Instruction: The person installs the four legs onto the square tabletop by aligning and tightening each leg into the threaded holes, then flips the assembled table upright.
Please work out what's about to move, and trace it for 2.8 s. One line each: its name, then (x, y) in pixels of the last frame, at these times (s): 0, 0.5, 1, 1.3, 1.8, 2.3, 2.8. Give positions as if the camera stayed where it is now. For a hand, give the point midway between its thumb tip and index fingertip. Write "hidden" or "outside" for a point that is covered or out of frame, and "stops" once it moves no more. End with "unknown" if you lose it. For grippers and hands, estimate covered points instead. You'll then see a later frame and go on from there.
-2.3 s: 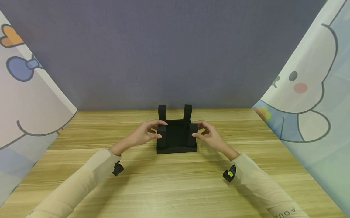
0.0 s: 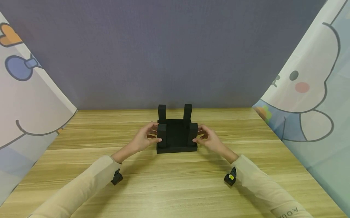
black table leg: (162, 136) (162, 135) (162, 132) (163, 130) (163, 129) (162, 125) (161, 121)
left hand: (159, 134) (159, 132) (159, 127) (158, 125) (158, 121) (157, 117) (156, 114)
right hand: (193, 137) (194, 136) (195, 131) (196, 129) (198, 126) (198, 121) (197, 117)

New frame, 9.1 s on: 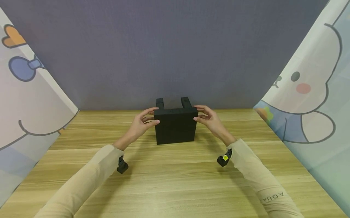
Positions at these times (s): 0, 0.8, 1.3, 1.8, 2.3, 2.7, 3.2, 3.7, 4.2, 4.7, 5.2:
black square tabletop with attached legs: (176, 126) (175, 127) (176, 126) (176, 127) (176, 126) (176, 125) (176, 123) (176, 122) (176, 120) stops
left hand: (156, 115) (155, 119) (155, 119) (155, 118) (153, 114) (154, 111) (153, 109) (153, 109) (153, 113) stops
right hand: (195, 113) (194, 121) (195, 121) (195, 120) (195, 118) (197, 116) (197, 114) stops

